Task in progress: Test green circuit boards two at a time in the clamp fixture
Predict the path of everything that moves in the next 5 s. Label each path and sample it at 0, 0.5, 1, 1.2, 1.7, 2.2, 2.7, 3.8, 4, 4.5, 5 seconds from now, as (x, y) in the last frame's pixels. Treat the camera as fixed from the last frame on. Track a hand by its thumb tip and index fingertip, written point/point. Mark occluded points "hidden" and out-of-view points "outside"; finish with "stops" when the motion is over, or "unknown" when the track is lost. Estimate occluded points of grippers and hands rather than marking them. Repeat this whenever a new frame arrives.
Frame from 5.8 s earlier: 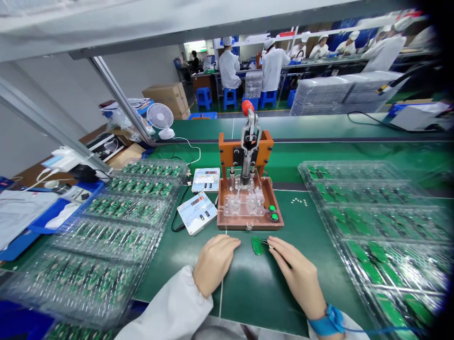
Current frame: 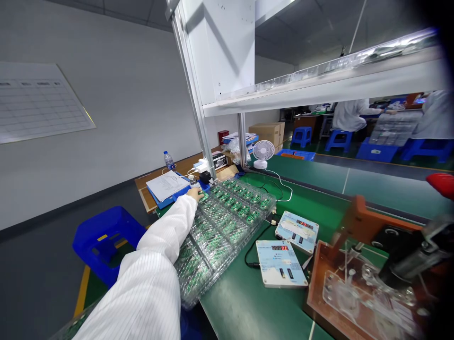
bunch of green circuit boards: (201, 195) (201, 195) (287, 326) outside outside outside outside stops
green oval circuit board: hidden hidden hidden hidden hidden hidden outside (311, 321) (346, 299) stops
green oval circuit board: hidden hidden hidden hidden hidden hidden outside outside outside (395, 332) (390, 326)
left hand: (204, 195)/(201, 192) (205, 194)/(202, 191) (283, 321)/(289, 304) outside outside outside outside (308, 329)/(315, 323) (342, 308)/(346, 302) (346, 303)/(353, 302) (343, 309)/(353, 299)

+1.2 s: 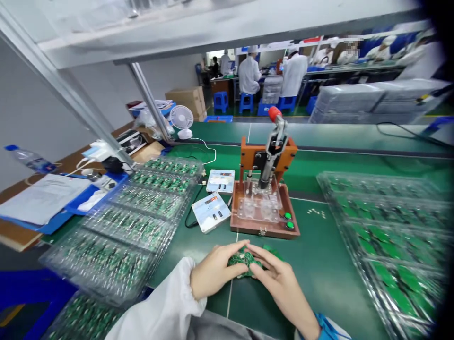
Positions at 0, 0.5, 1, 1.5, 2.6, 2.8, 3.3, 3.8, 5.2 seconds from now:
red-handled clamp lever: (275, 114) (275, 114) (275, 114) (275, 114) (275, 114) (275, 114) (275, 114) (275, 114) (282, 159)
bunch of green circuit boards: (243, 262) (251, 260) (258, 261) stops
green oval circuit board: hidden hidden hidden (234, 253) (232, 237) (248, 211) stops
green oval circuit board: hidden hidden hidden (297, 268) (311, 256) (283, 216) (268, 212) stops
left hand: (248, 267)/(251, 241) (250, 266)/(254, 243) (238, 254)/(243, 247) (224, 258)/(233, 259) (230, 243)/(235, 236) (246, 217)/(248, 212) (249, 213)/(252, 210) (247, 217)/(251, 208) (239, 247)/(243, 250)
right hand: (251, 263)/(245, 244) (264, 256)/(259, 248) (306, 286)/(288, 273) (304, 292)/(293, 276) (309, 264)/(308, 255) (280, 224)/(281, 217) (264, 217)/(265, 208) (269, 214)/(265, 209) (290, 183)/(270, 158)

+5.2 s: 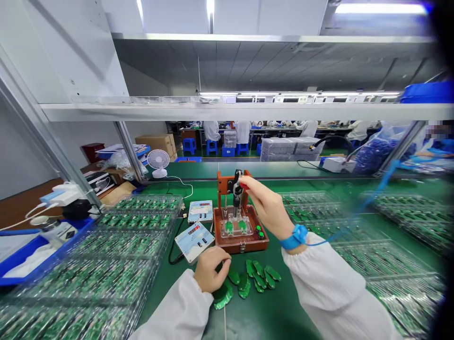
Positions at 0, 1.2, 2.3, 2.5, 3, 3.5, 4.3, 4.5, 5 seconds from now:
red-handled clamp lever: (245, 179) (245, 196) stops
left hand: (228, 260)/(231, 263) (220, 247)/(218, 233) (196, 265)/(195, 231) (196, 262)/(195, 230) (209, 211)/(205, 201) (206, 211)/(202, 200) unknown
right hand: (250, 191)/(239, 178) (267, 235)/(260, 227) (264, 242)/(266, 233) stops

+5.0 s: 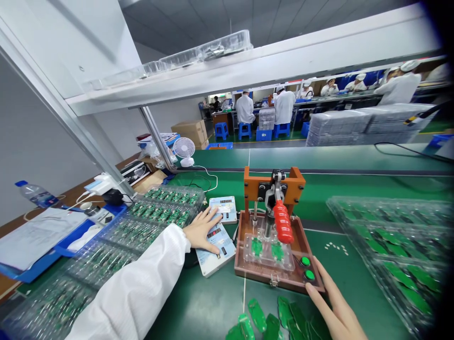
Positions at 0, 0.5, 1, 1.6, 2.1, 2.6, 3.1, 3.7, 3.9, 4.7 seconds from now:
right hand: (310, 281)/(312, 257) (310, 282)/(312, 257) (310, 279)/(312, 256) (309, 280)/(313, 257) (311, 279)/(315, 257) (312, 278)/(315, 257) (312, 278)/(315, 256) (313, 277)/(315, 257) (312, 278)/(315, 257) (299, 252)/(288, 220)

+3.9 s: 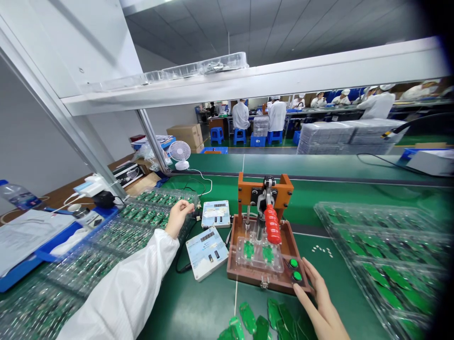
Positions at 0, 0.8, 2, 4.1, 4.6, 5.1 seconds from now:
red-handled clamp lever: (272, 224) (271, 224) (268, 155) stops
green oval circuit board: (227, 335) (227, 335) (227, 335) (245, 334) (230, 337) outside
left hand: (196, 204)/(189, 208) (198, 205)/(191, 209) (229, 230)/(232, 228) (243, 317)/(261, 328) (223, 337)/outside outside
right hand: (299, 278)/(302, 259) (285, 251)/(276, 222) (287, 231)/(282, 225) outside outside/(300, 318) outside/(308, 332)

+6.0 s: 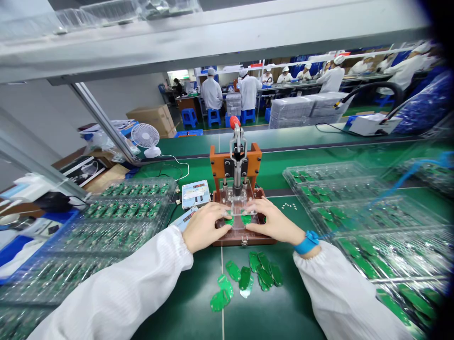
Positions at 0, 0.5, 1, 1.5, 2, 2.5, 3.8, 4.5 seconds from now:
red-handled clamp lever: (235, 123) (235, 123) (234, 117) (241, 181) (239, 187) (240, 185) stops
left hand: (229, 225)/(230, 222) (214, 224)/(219, 209) (183, 199)/(186, 196) (191, 206)/(194, 202) (202, 220)/(200, 197) (203, 233)/(203, 198) (198, 236)/(196, 200) (181, 196)/(178, 188)
right hand: (246, 224)/(245, 215) (266, 206)/(261, 196) (225, 94)/(222, 106) (242, 192)/(227, 173) (240, 206)/(234, 191) stops

